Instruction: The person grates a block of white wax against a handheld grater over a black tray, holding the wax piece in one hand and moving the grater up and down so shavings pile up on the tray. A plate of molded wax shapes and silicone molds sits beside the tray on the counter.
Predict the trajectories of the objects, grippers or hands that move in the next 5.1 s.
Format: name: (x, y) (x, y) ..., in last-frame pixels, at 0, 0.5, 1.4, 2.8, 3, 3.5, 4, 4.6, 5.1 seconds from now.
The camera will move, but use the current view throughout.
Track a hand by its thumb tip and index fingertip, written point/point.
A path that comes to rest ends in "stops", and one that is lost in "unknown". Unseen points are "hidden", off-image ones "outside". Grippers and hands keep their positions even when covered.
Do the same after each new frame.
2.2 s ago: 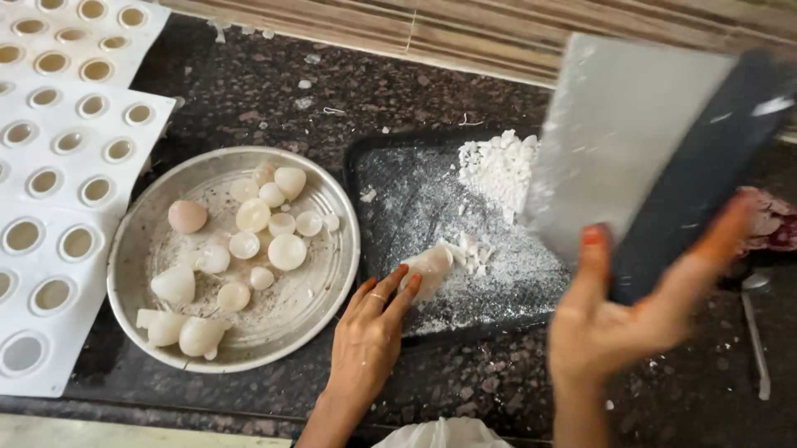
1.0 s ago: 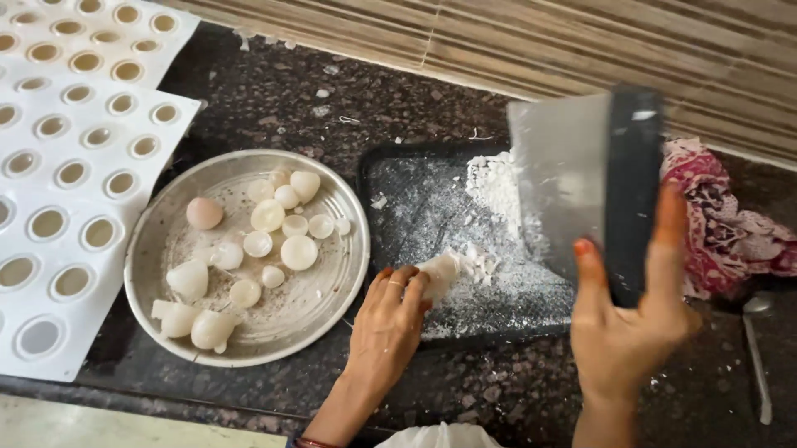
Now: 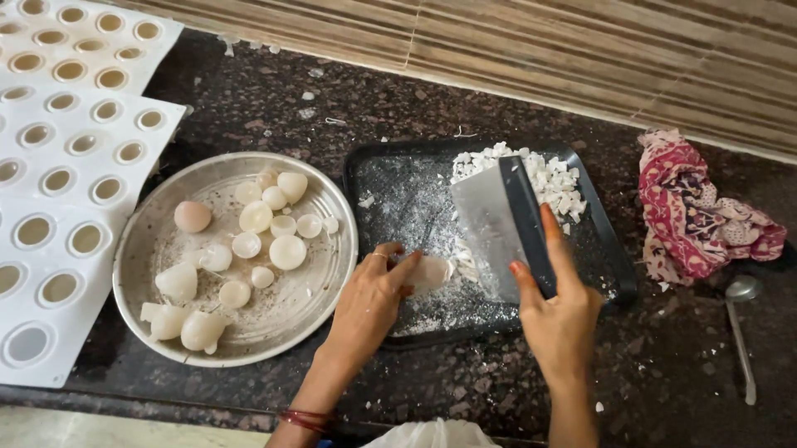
steel bench scraper with dark handle: (503, 227) (451, 224) (651, 169) (532, 218) (510, 227) (440, 222) (442, 219) (472, 201) (459, 202)
left hand: (407, 288)/(415, 252) (404, 283)/(402, 257) (398, 282)/(400, 259) (407, 285)/(399, 261) (414, 293)/(399, 268) stops
right hand: (518, 264)/(555, 209) (476, 263)/(489, 208) (543, 238)/(592, 217) (526, 259)/(591, 219) (513, 263)/(568, 219) (472, 255)/(502, 215) (471, 256)/(501, 218) (476, 250)/(505, 201) (477, 245)/(499, 181)

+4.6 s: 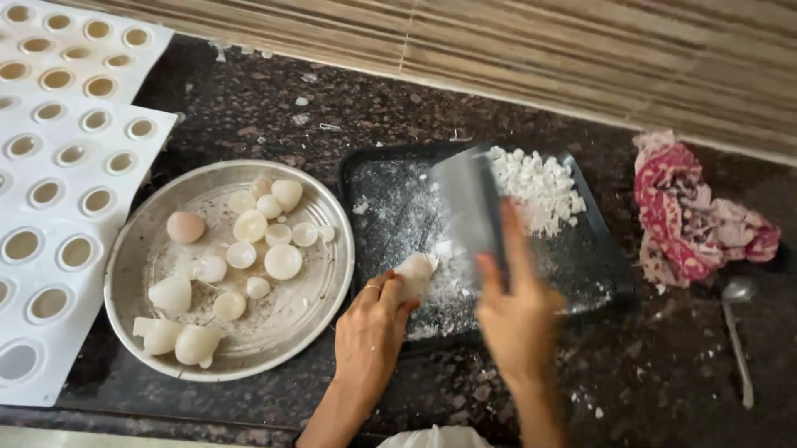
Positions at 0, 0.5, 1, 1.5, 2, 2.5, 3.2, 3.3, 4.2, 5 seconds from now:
steel bench scraper with dark handle: (471, 212) (457, 214) (477, 203) (570, 189) (558, 209) (460, 223) (657, 214) (437, 243) (627, 214) (444, 236)
left hand: (414, 302)/(398, 280) (415, 301)/(400, 281) (414, 302)/(400, 281) (413, 303)/(400, 282) (417, 304)/(403, 280) (415, 302)/(400, 279) (403, 304)/(392, 277) (408, 302)/(392, 279) (403, 300)/(390, 277) (396, 302)/(389, 278)
right hand: (476, 261)/(504, 212) (476, 256)/(497, 193) (492, 241)/(518, 191) (524, 246)/(576, 201) (500, 270)/(548, 240) (461, 289)/(473, 253) (468, 285)/(502, 234) (457, 283)/(482, 229) (471, 286)/(497, 240) (455, 282)/(481, 226)

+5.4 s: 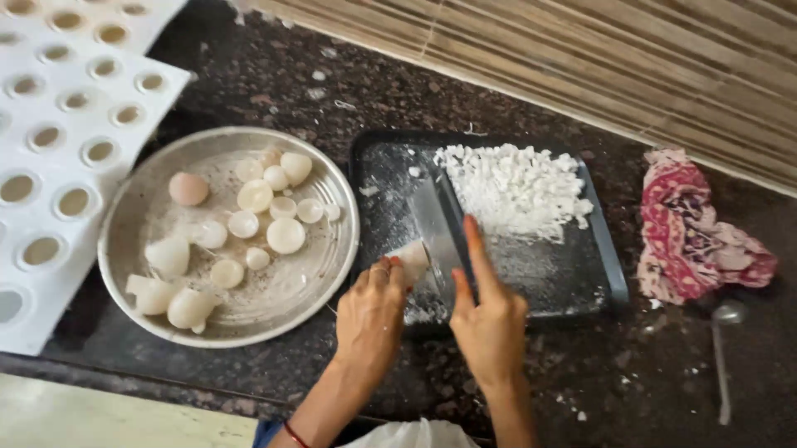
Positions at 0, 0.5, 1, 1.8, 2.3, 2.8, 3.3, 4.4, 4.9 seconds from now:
steel bench scraper with dark handle: (441, 234) (559, 210) (425, 205) (583, 242) (562, 283) (549, 282) (541, 285) stops
left hand: (401, 291)/(394, 265) (393, 297)/(391, 266) (399, 291)/(391, 268) (384, 292)/(391, 265) (417, 302)/(417, 282) (463, 342)/(470, 340) (468, 363)/(478, 356) (460, 373)/(465, 361) (459, 377)/(465, 366)
right hand: (463, 284)/(482, 236) (513, 254)/(568, 229) (456, 231)/(464, 189) (585, 278)/(638, 237) (568, 316)/(609, 281) (552, 313)/(594, 279) (546, 315)/(587, 280) stops

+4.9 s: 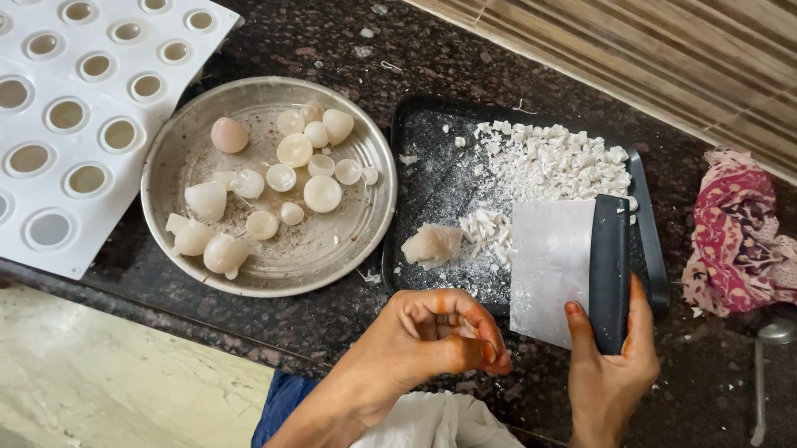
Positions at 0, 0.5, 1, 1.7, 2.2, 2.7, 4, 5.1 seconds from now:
steel bench scraper with dark handle: (570, 273) (570, 271) (574, 270) (507, 213) (602, 189) (513, 209) (483, 195) (648, 190)
translucent white wax block: (432, 244) (432, 244) (432, 244) (448, 254) stops
left hand: (481, 353)/(489, 344) (492, 331)/(517, 333) (484, 327)/(499, 332) (424, 268)/(431, 235) stops
right hand: (569, 305)/(621, 271) (571, 305)/(621, 269) (574, 305)/(627, 268) (523, 261)/(565, 215) (597, 250)/(673, 214) (523, 249)/(567, 205) (482, 243)/(510, 185) (637, 238)/(714, 196)

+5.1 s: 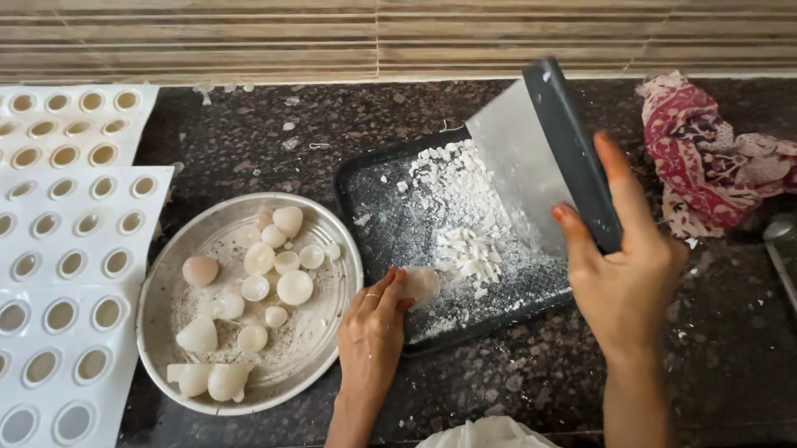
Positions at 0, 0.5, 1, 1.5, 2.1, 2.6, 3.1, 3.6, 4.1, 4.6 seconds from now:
steel bench scraper with dark handle: (542, 162) (517, 176) (506, 177) (471, 217) (435, 219) (465, 244) (516, 150) (458, 201) (463, 199) (464, 178)
right hand: (558, 205)/(594, 146) (521, 228)/(547, 176) (522, 215)/(539, 157) (493, 246)/(492, 194) (463, 256)/(460, 202) (483, 247)/(498, 212) (548, 159)/(548, 137) (461, 216)/(497, 183) (461, 208)/(494, 196) (470, 182)/(497, 173)

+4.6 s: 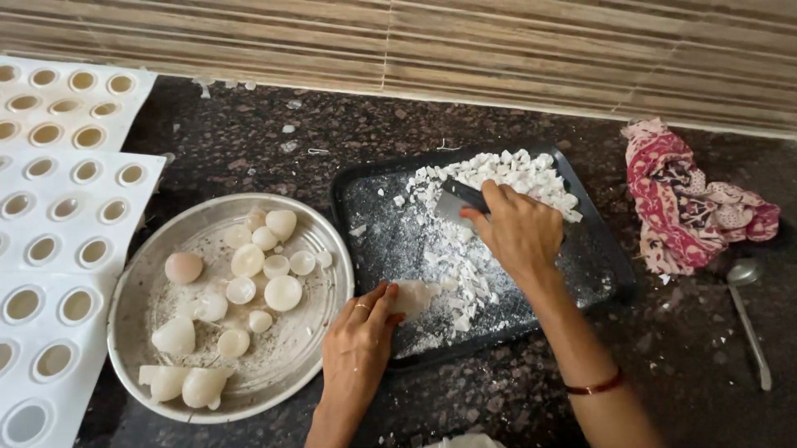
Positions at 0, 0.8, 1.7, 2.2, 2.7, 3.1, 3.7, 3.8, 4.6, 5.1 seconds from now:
steel bench scraper with dark handle: (463, 204) (485, 200) (449, 252) (454, 255) (467, 234) (464, 242) (468, 243) (490, 234) (475, 245) (465, 244)
right hand: (468, 208)/(494, 202) (477, 203)/(515, 188) (453, 260)/(479, 242) (457, 266)/(484, 239) (476, 239)/(497, 227) (470, 256)/(496, 239) (475, 253)/(504, 237) (488, 246)/(524, 217) (477, 257)/(504, 242) (471, 254)/(493, 224)

